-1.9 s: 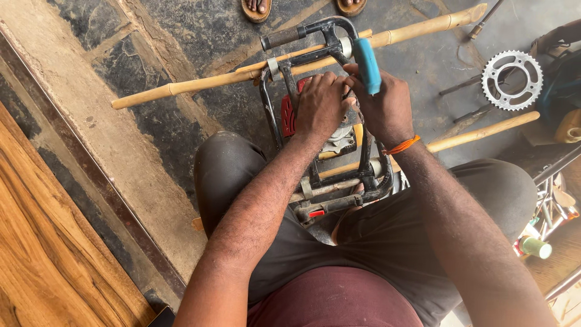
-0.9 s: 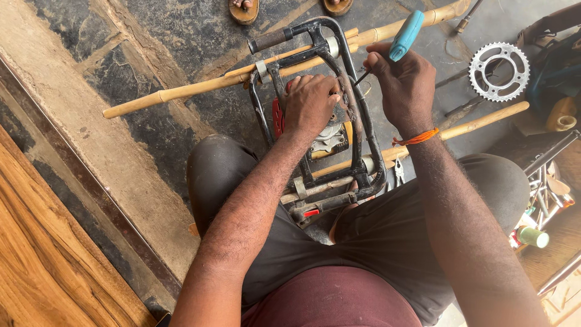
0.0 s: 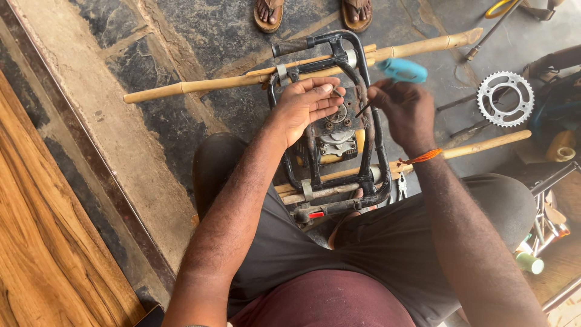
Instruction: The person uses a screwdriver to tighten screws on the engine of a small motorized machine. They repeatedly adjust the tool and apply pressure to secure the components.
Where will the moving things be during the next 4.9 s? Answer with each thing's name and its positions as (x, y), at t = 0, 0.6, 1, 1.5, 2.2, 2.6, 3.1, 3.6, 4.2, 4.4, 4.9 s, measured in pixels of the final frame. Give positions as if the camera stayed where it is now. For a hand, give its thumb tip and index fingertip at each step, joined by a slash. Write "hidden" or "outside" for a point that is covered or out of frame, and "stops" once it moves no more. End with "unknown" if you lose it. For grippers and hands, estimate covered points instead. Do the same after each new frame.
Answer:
blue T-handle screwdriver: (402, 71) (385, 88) (385, 90) (379, 95) (372, 104) (375, 98) (367, 114) (364, 100) (361, 116) (374, 101) (369, 101)
left hand: (328, 86)/(337, 83) (324, 86)/(337, 82) (345, 97)/(339, 96) (347, 124)/(352, 108) (347, 125)/(349, 117) (349, 127)/(350, 115) (354, 120)/(355, 117) (355, 118)/(355, 110) (361, 115)/(355, 113) (359, 120)/(364, 108) (356, 123)/(357, 112)
right hand: (370, 93)/(374, 89) (363, 105)/(368, 101) (361, 105)/(365, 100) (356, 111)/(362, 104) (346, 125)/(356, 99) (359, 113)/(374, 83) (375, 113)/(357, 105) (358, 108)/(370, 91) (360, 104)/(358, 99) (368, 102)/(389, 75) (359, 108)/(386, 83)

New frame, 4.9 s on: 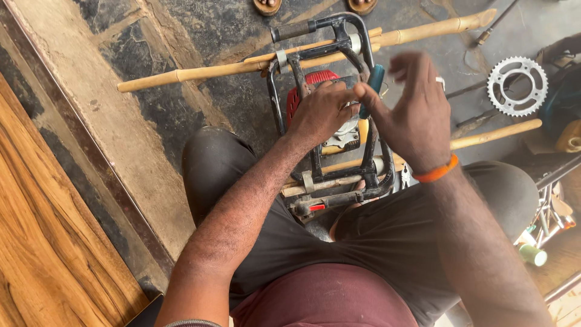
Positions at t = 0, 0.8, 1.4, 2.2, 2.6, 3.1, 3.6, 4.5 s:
left hand: (358, 112)/(360, 100) (358, 112)/(360, 101) (359, 116)/(355, 106) (357, 113)/(355, 103) (358, 113)/(349, 107) (358, 112)/(357, 99) stops
right hand: (361, 96)/(391, 69) (365, 95)/(361, 94) (367, 104)/(375, 78) (369, 102)/(395, 75) (374, 86)/(407, 65) (378, 86)/(391, 58) (364, 100)/(380, 72) (373, 99)/(362, 66)

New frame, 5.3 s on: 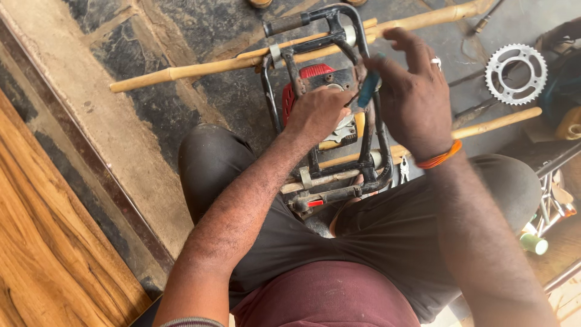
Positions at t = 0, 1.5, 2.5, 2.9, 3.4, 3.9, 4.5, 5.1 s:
blue T-handle screwdriver: (369, 88) (367, 93) (375, 72) (374, 89) (379, 88) (364, 102) (423, 59) (434, 54)
small metal bolt: hidden hidden hidden hidden hidden hidden (347, 102) (292, 105)
left hand: (350, 112)/(351, 98) (352, 109)/(351, 93) (351, 108)/(349, 90) (352, 108)/(352, 99) (350, 111)/(354, 96) (341, 103)/(346, 92) (354, 108)/(353, 99) (296, 91)/(302, 97)
right hand: (374, 84)/(372, 64) (381, 85)/(368, 72) (375, 94)/(373, 60) (380, 83)/(389, 54) (369, 103)/(372, 79) (373, 102)/(368, 82) (412, 69)/(425, 51) (428, 47)/(429, 39)

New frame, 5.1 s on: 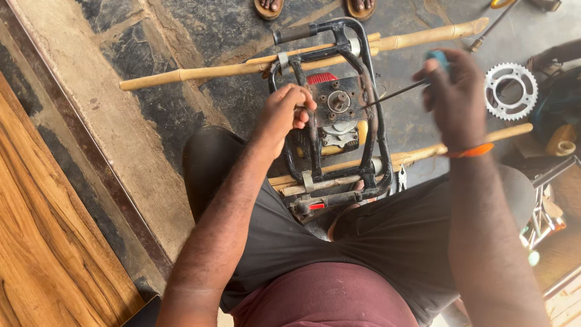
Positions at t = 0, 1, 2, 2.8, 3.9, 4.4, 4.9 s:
blue T-handle screwdriver: (436, 66) (366, 87) (354, 83) (347, 92) (351, 104) (350, 96) (346, 102)
left hand: (304, 96)/(309, 101) (335, 119)/(330, 112) (339, 113)/(338, 96) (339, 108)/(333, 99) (338, 121)/(342, 107) (338, 120)/(340, 99) (344, 115)/(342, 97)
right hand: (431, 59)/(431, 53) (353, 92)/(362, 70) (333, 121)/(334, 92) (338, 117)/(358, 63) (366, 96)/(370, 92) (362, 100)/(365, 96) (363, 100)/(368, 96)

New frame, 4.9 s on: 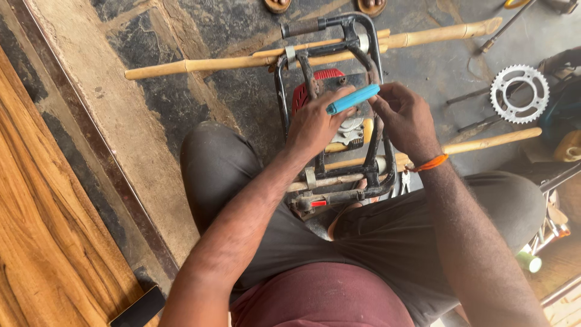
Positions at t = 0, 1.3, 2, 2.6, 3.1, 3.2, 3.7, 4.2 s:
blue T-handle screwdriver: (353, 99) (346, 99) (356, 90) (389, 77) (395, 70) (396, 70) (275, 293) (395, 78)
small metal bolt: hidden hidden hidden (340, 111) (342, 109) (342, 109) (335, 113) (305, 84)
left hand: (350, 112)/(349, 94) (341, 110)/(337, 108) (346, 117)/(335, 107) (344, 115)/(337, 105) (347, 111)/(336, 104) (348, 114)/(336, 103) (344, 112)/(333, 109) (298, 78)/(299, 79)
right hand: (371, 98)/(375, 94) (339, 115)/(349, 100) (343, 106)/(346, 94) (361, 92)/(366, 85) (368, 88)/(373, 83) (368, 87)/(373, 82) (329, 262)/(316, 243) (377, 94)/(375, 83)

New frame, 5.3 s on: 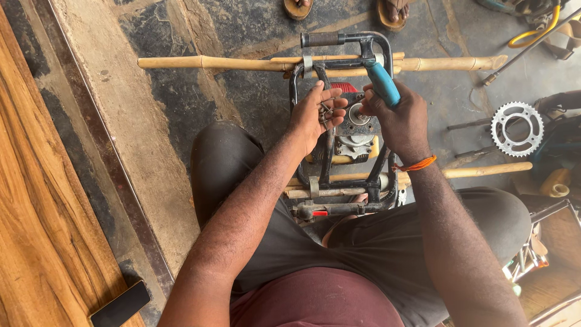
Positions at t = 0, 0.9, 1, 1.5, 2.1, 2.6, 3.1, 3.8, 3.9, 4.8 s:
blue T-handle screwdriver: (382, 84) (367, 83) (369, 86) (362, 88) (366, 83) (357, 98) (370, 86) (365, 92) (362, 93) (370, 82)
left hand: (319, 85)/(339, 94) (353, 101)/(349, 99) (354, 103)/(347, 98) (354, 110)/(353, 95) (353, 105)/(345, 101) (354, 106)/(350, 94) (361, 103)/(350, 100) (357, 101)/(350, 94) (357, 103)/(348, 90) (359, 103)/(356, 93)
right hand: (369, 93)/(370, 88) (370, 94)/(381, 57) (367, 94)/(384, 59) (364, 105)/(364, 76) (378, 90)/(403, 56) (374, 92)/(360, 82) (371, 100)/(386, 63) (379, 81)/(389, 62) (369, 89)/(391, 64) (353, 282)/(330, 259)

